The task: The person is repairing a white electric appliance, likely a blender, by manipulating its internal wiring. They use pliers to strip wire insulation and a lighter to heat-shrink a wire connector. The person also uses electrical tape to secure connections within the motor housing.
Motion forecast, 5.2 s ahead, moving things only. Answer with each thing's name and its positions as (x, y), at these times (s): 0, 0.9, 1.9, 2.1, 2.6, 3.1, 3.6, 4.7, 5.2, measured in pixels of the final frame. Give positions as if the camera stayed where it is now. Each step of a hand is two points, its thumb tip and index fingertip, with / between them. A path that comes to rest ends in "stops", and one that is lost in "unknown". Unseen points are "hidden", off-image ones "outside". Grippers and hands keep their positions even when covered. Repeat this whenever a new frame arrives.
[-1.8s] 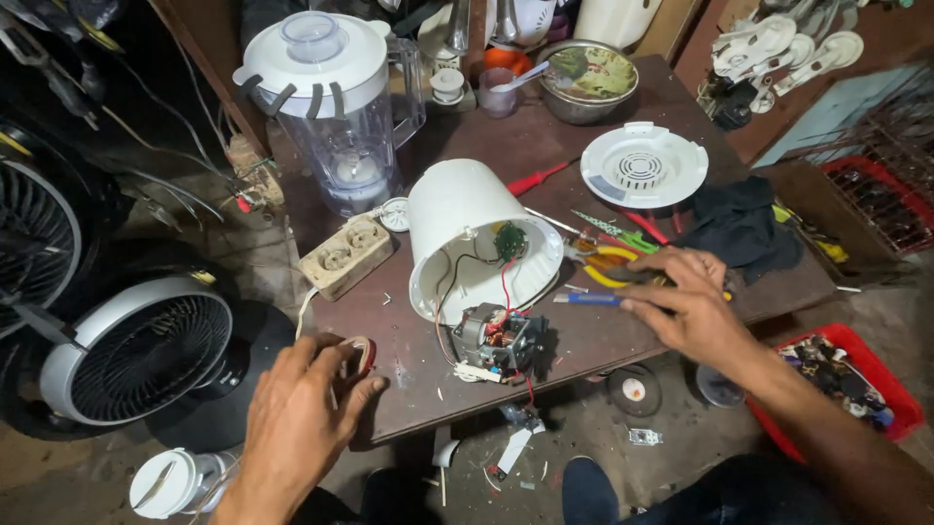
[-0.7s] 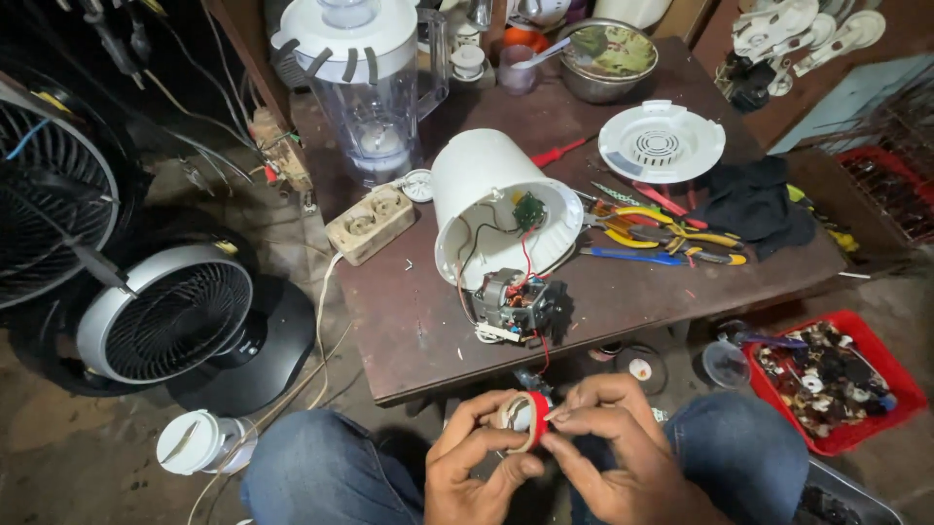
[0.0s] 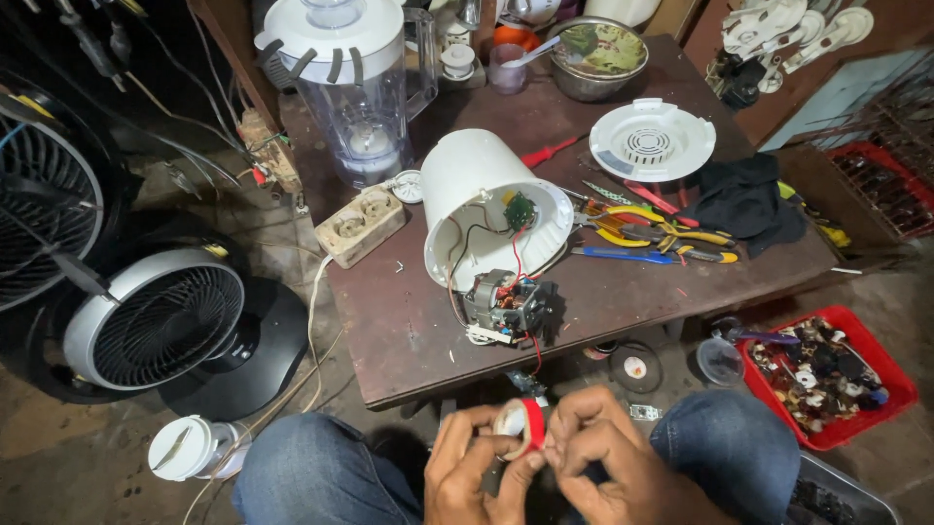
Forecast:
red tape roll: (521, 427) (522, 438) (568, 494) (537, 480) (452, 380) (400, 319) stops
small strip of red tape: hidden hidden outside (615, 520) (736, 352) (595, 258) (530, 231) (539, 224) (544, 228)
left hand: (541, 449)/(519, 449) (551, 479)/(528, 455) (577, 499)/(546, 478) (577, 504)/(550, 487) (531, 441)/(509, 432) (413, 345)/(396, 333) (507, 232)/(514, 230) (547, 226)/(514, 248) (522, 227)/(517, 232)
right hand: (550, 456)/(575, 468) (556, 441)/(582, 437) outside/(628, 493) (577, 517)/(584, 503) (739, 347)/(742, 348) (594, 265)/(582, 254) (561, 259)/(540, 245) (562, 254)/(543, 234) (546, 227)/(546, 223)

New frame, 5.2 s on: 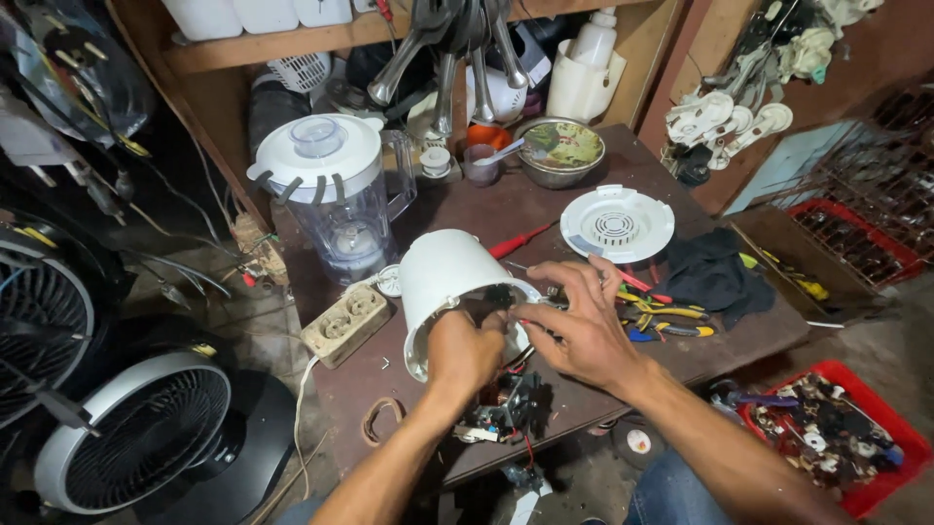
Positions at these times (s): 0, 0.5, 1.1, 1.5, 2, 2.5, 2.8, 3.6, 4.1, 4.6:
small strip of red tape: (518, 321) (511, 315) (503, 307) (497, 317) (505, 320) (513, 322) (508, 318) hidden hidden hidden
left hand: (497, 320)/(494, 324) (493, 325)/(486, 341) (502, 318)/(488, 346) (492, 327)/(485, 352) (503, 321)/(491, 323) (510, 323)/(489, 341) (505, 318)/(488, 330) (511, 330)/(511, 317) (507, 319)/(504, 315) (505, 314)/(482, 332)
right hand: (519, 321)/(519, 317) (511, 307)/(508, 312) (511, 316)/(524, 317) (505, 313)/(509, 315) (505, 311)/(516, 315) (506, 337)/(529, 320) (511, 321)/(524, 323) (514, 313)/(526, 311) (515, 307)/(524, 310) (509, 301)/(514, 306)

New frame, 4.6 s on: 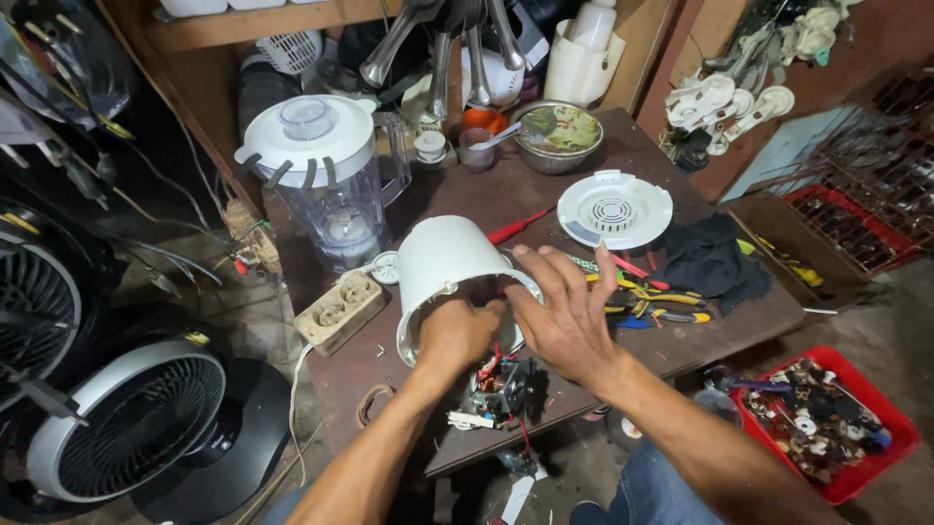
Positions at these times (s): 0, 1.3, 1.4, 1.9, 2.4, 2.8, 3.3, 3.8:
left hand: (505, 301)/(481, 319) (499, 312)/(486, 320) (495, 310)/(484, 322) (495, 310)/(478, 334) (503, 304)/(495, 299) (494, 307)/(478, 324) (505, 314)/(490, 321) (503, 312)/(497, 329)
right hand: (509, 288)/(515, 292) (498, 301)/(511, 302) (504, 307)/(520, 305) (510, 303)/(515, 303) (505, 292)/(515, 298) (501, 300)/(510, 302) stops

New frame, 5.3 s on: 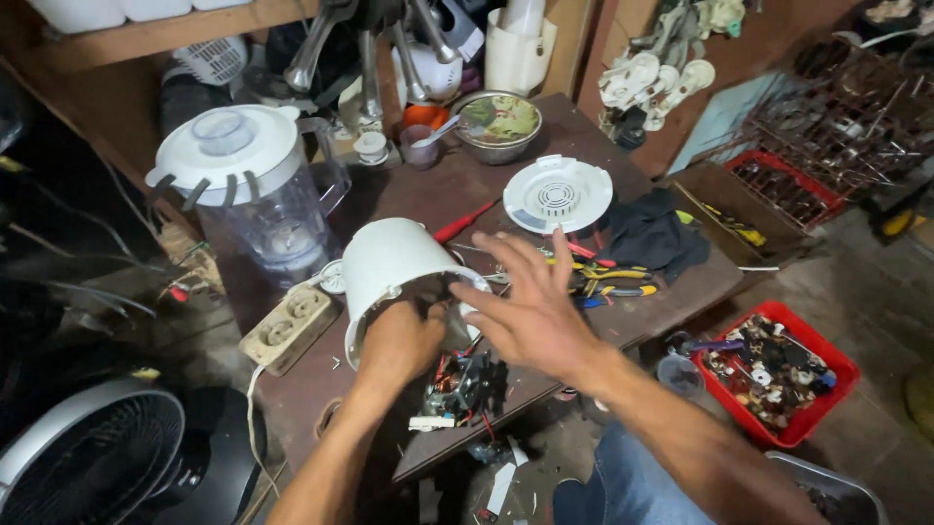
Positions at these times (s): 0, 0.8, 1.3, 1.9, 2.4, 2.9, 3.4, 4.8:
white blender motor housing: (406, 284) (406, 284) (406, 291) (392, 301) (388, 299) (385, 294) (383, 297) (418, 283)
orange lighter: hidden (506, 262) (507, 250) (507, 313) (496, 315) (486, 305) (484, 310) (601, 371)
left hand: (446, 312)/(426, 329) (434, 310)/(443, 315) (356, 333)/(357, 318) (359, 336)/(358, 319) (355, 333)/(361, 317) (354, 333)/(360, 320) (351, 334)/(359, 320) (473, 287)/(450, 316)
right hand: (466, 315)/(459, 296) (520, 265)/(518, 267) (494, 263)/(488, 250) (481, 339)/(474, 312) (469, 326)/(462, 322) (463, 320)/(451, 309) (464, 324)/(449, 314) (611, 392)/(611, 357)

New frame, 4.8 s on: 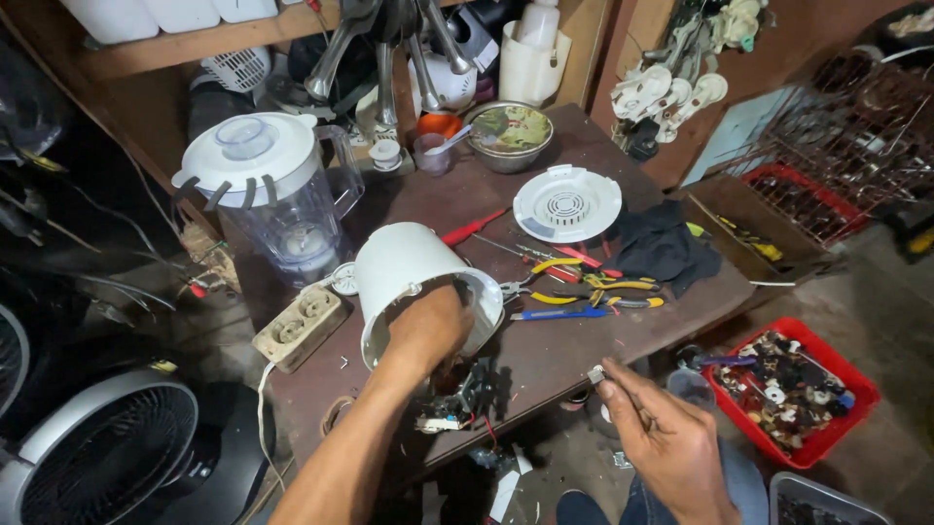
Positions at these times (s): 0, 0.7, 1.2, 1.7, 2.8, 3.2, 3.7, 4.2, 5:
orange lighter: (603, 381) (588, 381) (567, 372) (548, 269) (558, 273) stops
rotary switch with green shaft: (486, 455) (486, 455) (486, 455) (486, 455) (486, 455) (486, 455) (486, 455) (486, 455) (510, 518)
left hand: (476, 293)/(453, 320) (471, 296)/(455, 335) (479, 305)/(465, 325) (424, 355)/(437, 357) (370, 346)/(368, 344) (369, 361)/(364, 367) (378, 368)/(371, 387) (380, 376)/(349, 346) (478, 506)/(489, 487)
right hand: (609, 400)/(610, 366) (592, 402)/(592, 366) (567, 393)/(562, 358) (535, 297)/(544, 290) (489, 325)/(470, 316) (483, 302)/(478, 302) (476, 291)/(482, 295) (566, 416)/(553, 407) (504, 483)/(515, 501)

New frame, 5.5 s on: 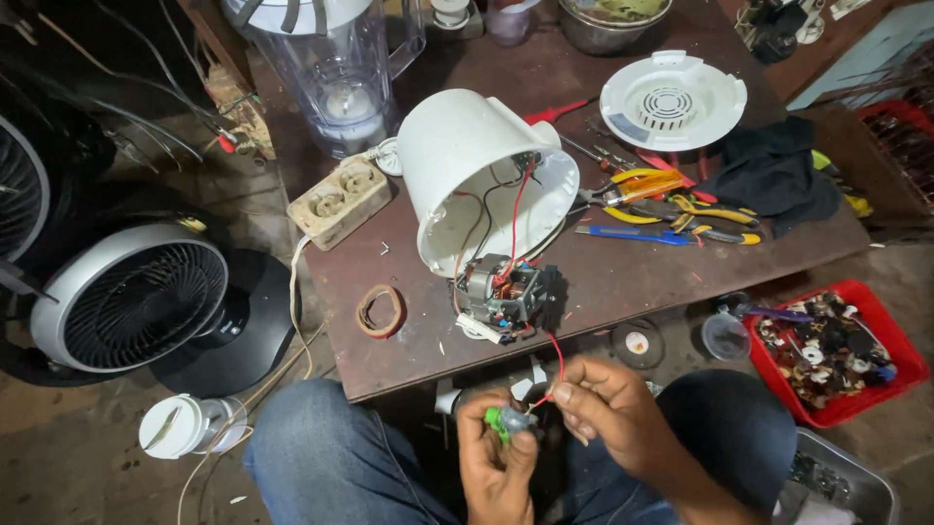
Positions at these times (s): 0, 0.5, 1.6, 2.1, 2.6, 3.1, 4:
rotary switch with green shaft: (511, 423) (533, 442) (475, 445) (487, 430) (495, 438) (498, 441) (513, 468)
yellow and black pliers: (712, 222) (712, 222) (712, 222) (704, 212) (693, 206) (811, 314) (572, 477)
left hand: (525, 434)/(508, 406) (532, 440)/(523, 443) (499, 455)/(463, 425) (494, 434)/(481, 416) (495, 454)/(488, 424) (508, 455)/(498, 430) (522, 466)/(522, 458)
right hand: (556, 391)/(560, 407) (547, 395)/(551, 406) (702, 285)/(691, 271) (708, 232)/(703, 190) (720, 231)/(704, 192) (836, 293)/(766, 277) (572, 508)/(540, 435)

